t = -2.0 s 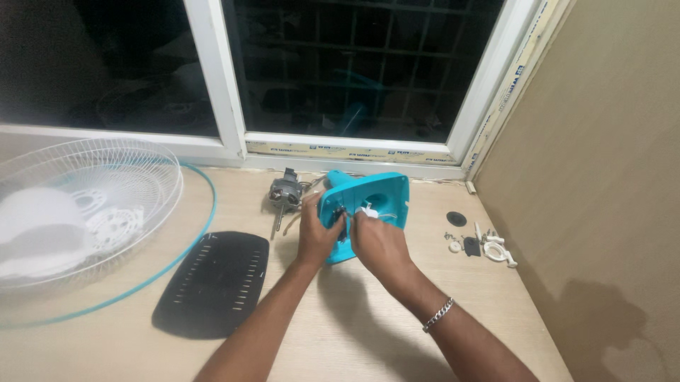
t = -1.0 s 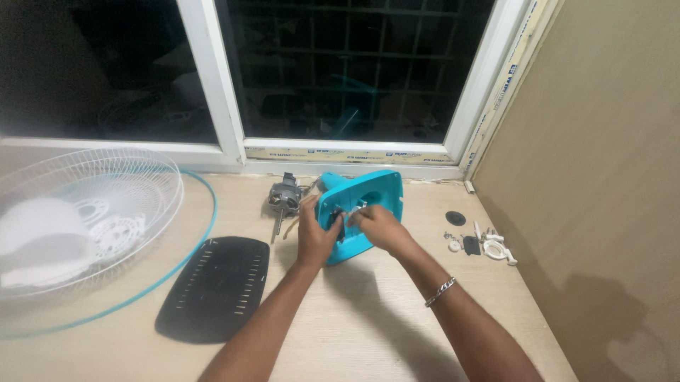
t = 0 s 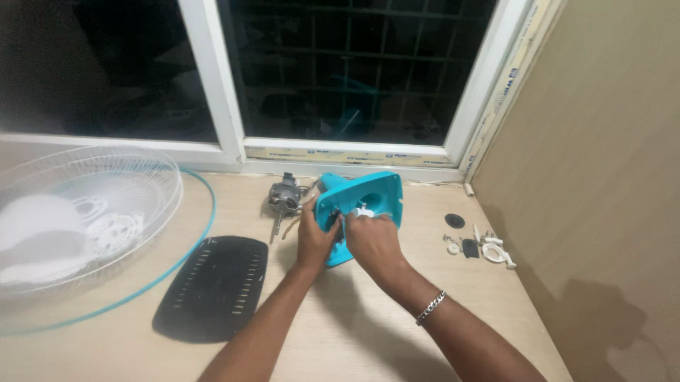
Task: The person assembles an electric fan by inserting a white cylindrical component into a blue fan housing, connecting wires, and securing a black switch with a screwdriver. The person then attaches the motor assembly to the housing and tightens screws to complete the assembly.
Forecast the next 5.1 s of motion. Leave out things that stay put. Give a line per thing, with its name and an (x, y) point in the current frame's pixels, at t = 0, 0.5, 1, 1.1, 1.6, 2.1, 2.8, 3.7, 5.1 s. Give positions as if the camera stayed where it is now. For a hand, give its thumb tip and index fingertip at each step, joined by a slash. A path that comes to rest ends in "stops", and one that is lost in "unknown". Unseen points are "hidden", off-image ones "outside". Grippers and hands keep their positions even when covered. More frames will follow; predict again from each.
green screwdriver: (346, 218) (348, 218) (373, 206) (373, 203) (346, 200) (354, 201) (334, 219) (356, 217) (358, 218)
left hand: (342, 216)/(318, 194) (340, 215)/(317, 193) (338, 220)/(309, 188) (337, 220)/(310, 192) (342, 224)/(324, 208) (337, 225)/(325, 205) (327, 219)/(323, 207) (348, 221)/(327, 200) (352, 221)/(328, 201)
right hand: (347, 220)/(355, 226) (354, 214)/(347, 223) (375, 203)/(365, 211) (374, 200)/(363, 204) (348, 209)/(351, 195) (354, 204)/(361, 194) (332, 232)/(339, 229) (365, 226)/(368, 224) (363, 224)/(370, 224)

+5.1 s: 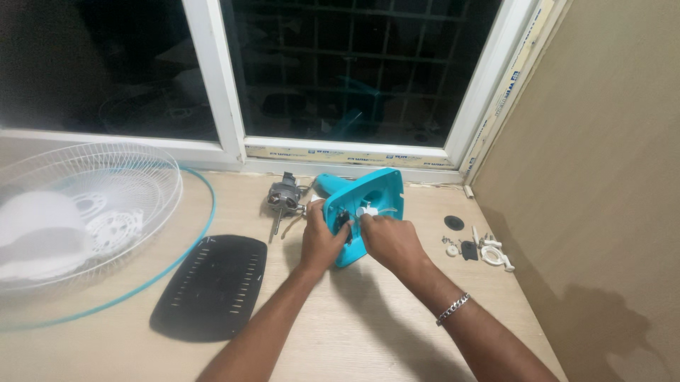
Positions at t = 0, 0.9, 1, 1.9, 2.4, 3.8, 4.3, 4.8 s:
green screwdriver: (357, 220) (354, 219) (353, 220) (357, 238) (417, 273) stops
small metal screw: hidden hidden hidden hidden (247, 267) (271, 231) (329, 218) (343, 236)
left hand: (351, 223)/(327, 202) (348, 223)/(330, 200) (347, 222)/(329, 199) (333, 223)/(310, 187) (249, 268)/(247, 259) (267, 238)/(267, 227) (323, 226)/(318, 218) (313, 224)/(284, 203)
right hand: (362, 225)/(369, 226) (358, 219)/(363, 228) (356, 214)/(354, 223) (358, 244)/(361, 239) (408, 268)/(418, 264) (279, 233)/(273, 224) (335, 221)/(328, 217) (346, 241)/(342, 239)

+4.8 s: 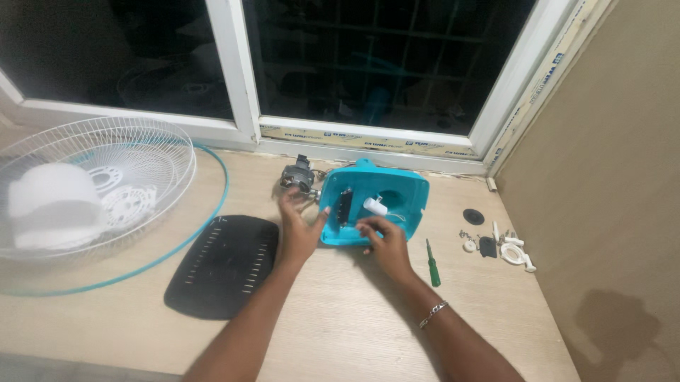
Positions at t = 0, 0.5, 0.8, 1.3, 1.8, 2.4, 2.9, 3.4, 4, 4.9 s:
left hand: (329, 210)/(300, 187) (344, 220)/(334, 208) (346, 221)/(336, 209) stops
right hand: (361, 228)/(357, 226) (358, 231)/(353, 227) (358, 232)/(355, 230) (357, 231)/(354, 230) (356, 228)/(354, 228) (355, 228)/(353, 228) (353, 229)/(353, 224) (351, 230)/(356, 225) (347, 240)/(356, 227) (350, 232)/(354, 225)

